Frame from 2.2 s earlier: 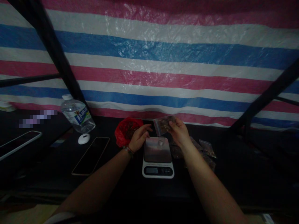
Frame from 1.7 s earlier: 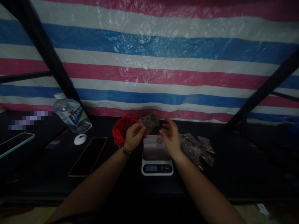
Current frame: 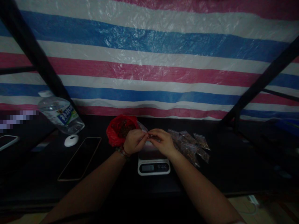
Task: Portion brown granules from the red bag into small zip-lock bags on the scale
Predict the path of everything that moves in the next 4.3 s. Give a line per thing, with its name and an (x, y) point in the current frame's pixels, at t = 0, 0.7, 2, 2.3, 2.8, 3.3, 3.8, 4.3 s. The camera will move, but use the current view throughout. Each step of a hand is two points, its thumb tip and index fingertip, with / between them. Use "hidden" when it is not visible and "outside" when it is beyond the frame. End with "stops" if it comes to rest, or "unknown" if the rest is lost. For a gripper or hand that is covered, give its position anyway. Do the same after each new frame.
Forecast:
small zip-lock bag: (145, 130) (150, 133) (132, 121) (130, 124) (138, 122) (148, 119) (158, 128) (168, 117)
left hand: (147, 136)/(147, 139) (148, 138)/(145, 143) (137, 124)/(133, 118) (135, 129)/(128, 128) (123, 130)/(124, 126) (151, 125)/(150, 113) (155, 135)/(156, 125) (136, 128)/(136, 125)
right hand: (148, 139)/(147, 136) (157, 133)/(155, 133) (160, 125)/(160, 120) (168, 129)/(167, 123) (161, 137)/(157, 130) (162, 136)/(162, 125) (166, 133)/(162, 133) (175, 119)/(177, 115)

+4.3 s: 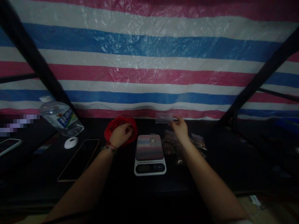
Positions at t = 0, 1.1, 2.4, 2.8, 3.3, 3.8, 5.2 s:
small zip-lock bag: (164, 118) hidden (159, 125) stops
small zip-lock bag: hidden (154, 127) (147, 136) (146, 135) (141, 139) (144, 140) (122, 124)
left hand: (133, 129)/(133, 126) (136, 134)/(139, 125) (147, 145)/(143, 141) (144, 143)/(145, 145) (143, 142)/(141, 148) (140, 140)/(138, 145) (120, 124)/(120, 123)
right hand: (171, 120)/(173, 116) (155, 124)/(157, 121) (145, 140)/(147, 142) (142, 142)/(146, 145) (139, 146)/(143, 148) (148, 138)/(149, 144) (147, 137)/(143, 136)

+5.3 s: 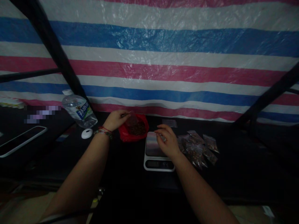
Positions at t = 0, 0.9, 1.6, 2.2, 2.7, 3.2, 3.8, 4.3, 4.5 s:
small zip-lock bag: (132, 119) (133, 112) (164, 118) (169, 122) stops
small zip-lock bag: hidden hidden hidden hidden (182, 133) (153, 122) (150, 128) stops
left hand: (131, 116)/(131, 116) (129, 109)/(131, 108) (147, 117)/(145, 113) (142, 126)/(143, 125) (141, 122)/(142, 120) (145, 123)/(146, 124) (151, 131)/(152, 133) stops
right hand: (158, 134)/(154, 133) (158, 134)/(154, 132) (170, 120)/(169, 121) (176, 126)/(178, 124) (184, 131)/(181, 131) (160, 118)/(159, 114) (152, 133)/(149, 127) (154, 132)/(150, 128) (155, 131)/(150, 129)

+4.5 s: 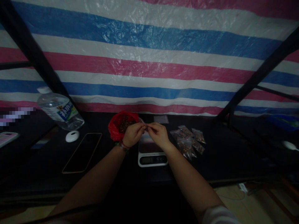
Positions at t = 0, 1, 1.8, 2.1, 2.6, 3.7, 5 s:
small zip-lock bag: (143, 124) (144, 127) (140, 122) (124, 114) (125, 117) (122, 113) (142, 119)
left hand: (145, 128)/(147, 130) (145, 129)/(143, 135) (133, 123)/(133, 120) (119, 115)/(118, 113) (122, 116)/(123, 112) (122, 115)/(121, 114) (135, 119)/(134, 120)
right hand: (148, 129)/(143, 126) (150, 129)/(145, 129) (148, 127)/(147, 120) (151, 126)/(148, 119) (151, 127)/(147, 121) (149, 128)/(145, 125) (146, 127)/(145, 128)

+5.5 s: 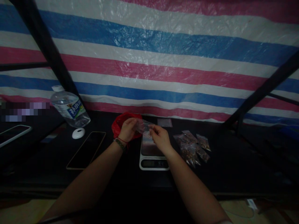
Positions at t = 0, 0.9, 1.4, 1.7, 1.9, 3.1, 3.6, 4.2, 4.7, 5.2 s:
small zip-lock bag: (143, 126) (148, 127) (156, 117) (165, 118) (164, 122) (174, 129) stops
small zip-lock bag: hidden hidden hidden hidden hidden hidden (156, 119) (152, 123) (150, 126) (150, 127)
left hand: (136, 119)/(137, 120) (141, 121)/(142, 122) (135, 118)/(135, 119) (137, 118)/(136, 122) (140, 120)/(138, 123) (146, 126)/(145, 129) (148, 131)/(147, 125) (149, 132)/(150, 130) stops
right hand: (150, 130)/(148, 127) (152, 130)/(153, 118) (162, 122)/(158, 119) (171, 117)/(169, 115) (167, 120)/(166, 117) unknown

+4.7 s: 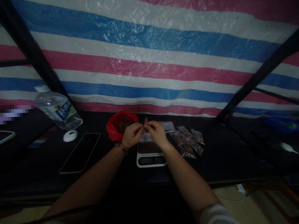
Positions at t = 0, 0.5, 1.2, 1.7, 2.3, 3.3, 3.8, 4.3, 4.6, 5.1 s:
small zip-lock bag: (145, 124) (145, 125) (144, 127) (142, 127) (140, 124) (124, 118) (127, 120) (125, 117) (126, 115) (124, 113)
left hand: (143, 129)/(145, 131) (145, 130)/(146, 130) (143, 129)/(144, 131) (140, 126)/(140, 130) (131, 117)/(136, 116) (117, 115)/(115, 113) (124, 117)/(122, 114) (125, 116)/(124, 111) (126, 119)/(124, 109) (125, 119)/(124, 116)
right hand: (145, 126)/(144, 128) (145, 126)/(145, 128) (145, 129)/(146, 133) (146, 129)/(143, 128) (143, 131)/(141, 121) (166, 124)/(162, 123) (164, 126)/(160, 124) stops

